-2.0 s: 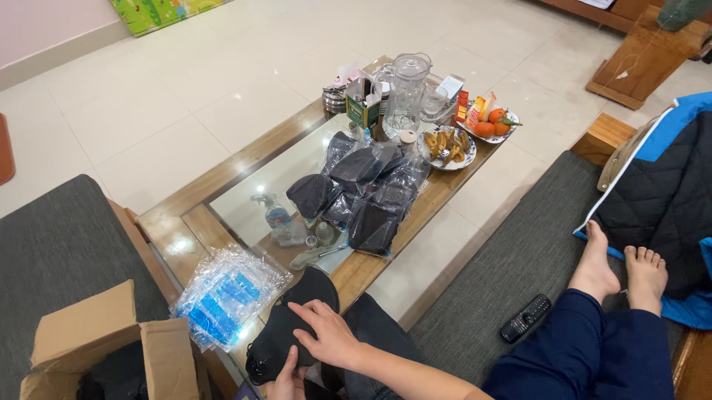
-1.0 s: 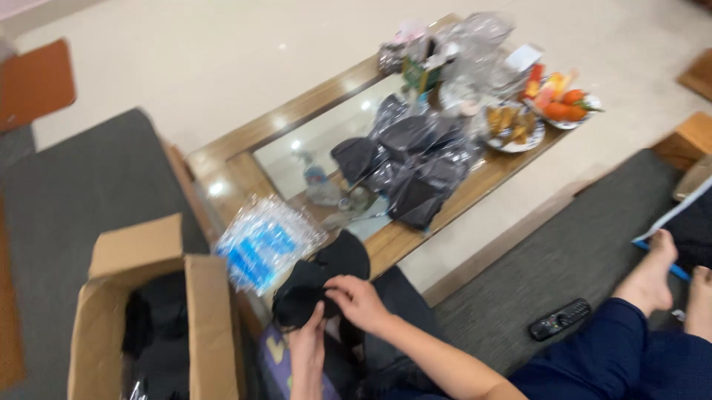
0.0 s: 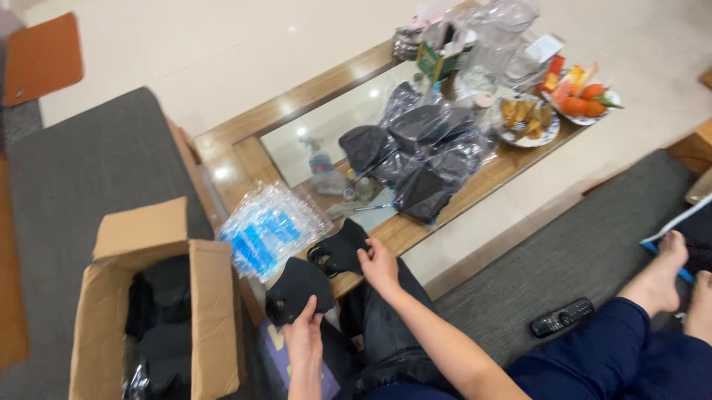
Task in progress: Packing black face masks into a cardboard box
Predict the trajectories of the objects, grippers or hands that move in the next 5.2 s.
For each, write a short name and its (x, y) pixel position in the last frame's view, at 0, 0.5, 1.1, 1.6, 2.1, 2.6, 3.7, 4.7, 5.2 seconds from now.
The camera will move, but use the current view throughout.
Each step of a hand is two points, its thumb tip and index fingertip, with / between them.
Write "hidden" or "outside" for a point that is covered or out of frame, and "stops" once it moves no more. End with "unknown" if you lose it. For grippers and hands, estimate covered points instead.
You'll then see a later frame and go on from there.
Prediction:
black face mask: (298, 290) (305, 286) (308, 280) (305, 281) (305, 281) (309, 283) (338, 248) (349, 243) (349, 243)
black face mask: hidden hidden hidden hidden hidden hidden (297, 289) (308, 283) (309, 281)
left hand: (315, 298)/(299, 290) (320, 295)/(300, 289) (322, 290)/(315, 285) (323, 288)/(312, 285) (319, 289)/(307, 282) (327, 292)/(308, 281) (303, 291)/(306, 304) (326, 291)/(316, 284) (324, 291)/(310, 283)
right hand: (361, 251)/(365, 244) (360, 251)/(365, 235) (330, 283)/(329, 258) (330, 283)/(327, 257) (329, 285)/(329, 279) (334, 278)/(334, 276) (360, 251)/(363, 245) (330, 280)/(327, 253) (330, 281)/(332, 277)

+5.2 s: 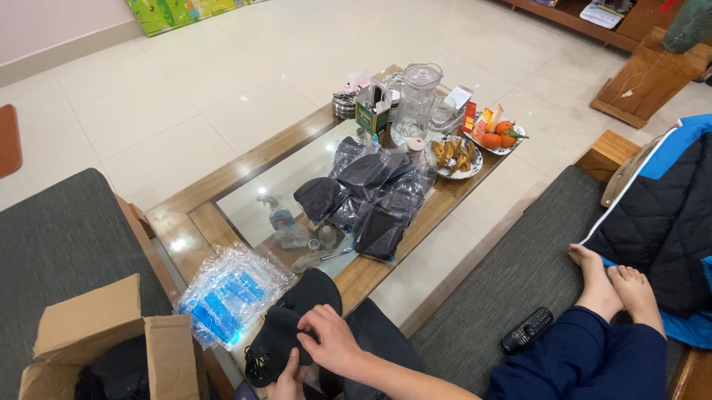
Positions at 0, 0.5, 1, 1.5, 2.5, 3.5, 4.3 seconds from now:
stack of black face masks: (271, 351) (270, 352) (268, 357) (256, 360) (272, 353) (271, 350) (287, 353)
black face mask: (277, 339) (276, 340) (273, 342) (304, 297) (308, 292) stops
black face mask: hidden hidden hidden (258, 358) (273, 351) (274, 345) (288, 349)
left hand: (296, 349)/(282, 344) (296, 348)/(285, 346) (293, 352)/(269, 346) (272, 361)/(255, 357) (281, 356)/(271, 367) (297, 347)/(286, 349) (310, 353)/(296, 351)
right hand: (300, 335)/(302, 330) (298, 335)/(306, 332) (303, 334)/(300, 331) (326, 306)/(329, 303) (321, 308)/(325, 292) (298, 343)/(292, 309) (300, 325)/(297, 325)

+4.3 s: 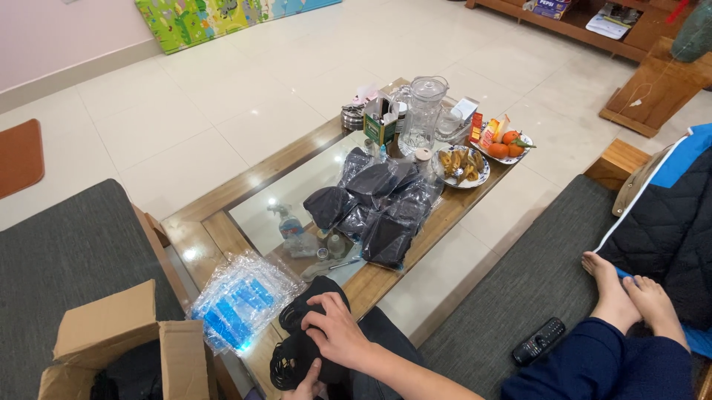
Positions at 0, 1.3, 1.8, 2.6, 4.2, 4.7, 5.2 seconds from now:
stack of black face masks: (296, 360) (291, 358) (280, 373) (280, 361) hidden hidden (280, 359)
black face mask: (297, 356) (294, 348) (292, 342) (315, 306) (317, 297) stops
black face mask: hidden hidden hidden (281, 359) hidden (295, 352) (286, 347)
left hand: (319, 360)/(305, 358) (312, 357)/(308, 358) (301, 364)/(297, 362) (296, 364)/(280, 364) unknown
right hand: (310, 330)/(306, 330) (312, 337)/(311, 324) (321, 337)/(321, 332) (338, 311)/(342, 299) (308, 330)/(301, 310) (304, 335)/(308, 328) (309, 337)/(306, 334)

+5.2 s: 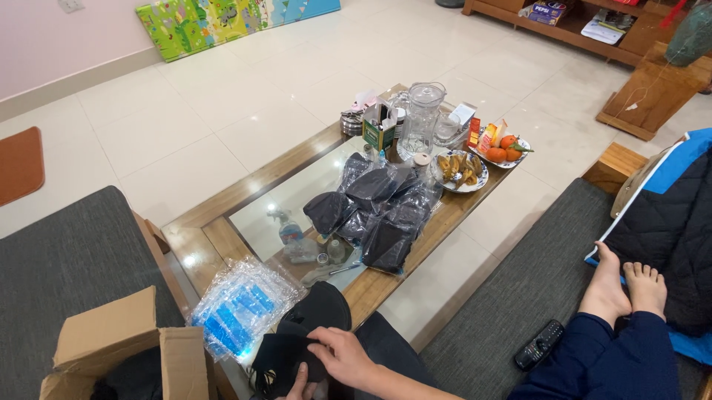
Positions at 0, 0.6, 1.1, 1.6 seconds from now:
black face mask: (287, 357) (311, 310) stops
left hand: (303, 365)/(296, 362) (284, 375)/(271, 372) (292, 373)/(280, 371) (290, 365)/(307, 381)
right hand: (311, 346)/(307, 343) (333, 314)/(336, 307) (336, 319)/(336, 294) (335, 317)/(334, 299)

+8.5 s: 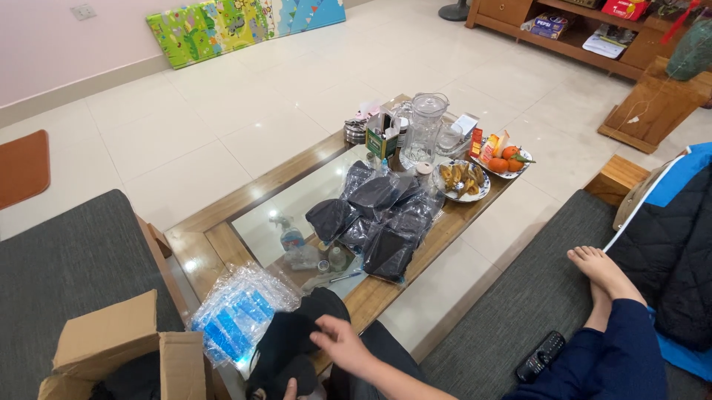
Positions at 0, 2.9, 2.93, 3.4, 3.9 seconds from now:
black face mask: (285, 342) (318, 308) stops
right hand: (311, 335)/(314, 336) (309, 339)/(309, 335) (308, 339)/(309, 336) (308, 361)/(306, 349) (312, 345)/(311, 338)

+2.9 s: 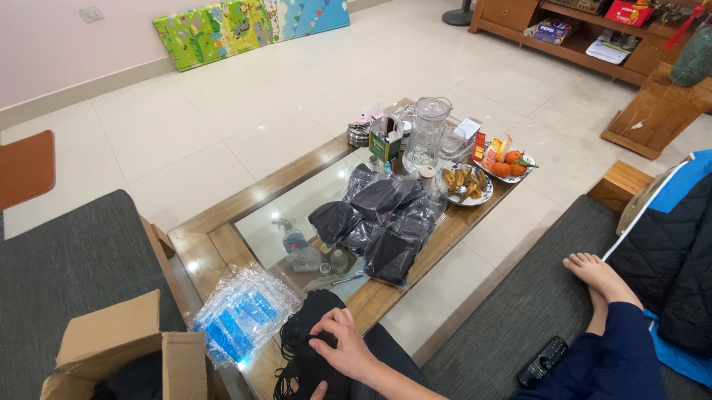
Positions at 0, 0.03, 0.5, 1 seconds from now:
right hand: (311, 341)/(310, 337) (310, 341)/(310, 338) (309, 364)/(307, 352) (313, 347)/(312, 340)

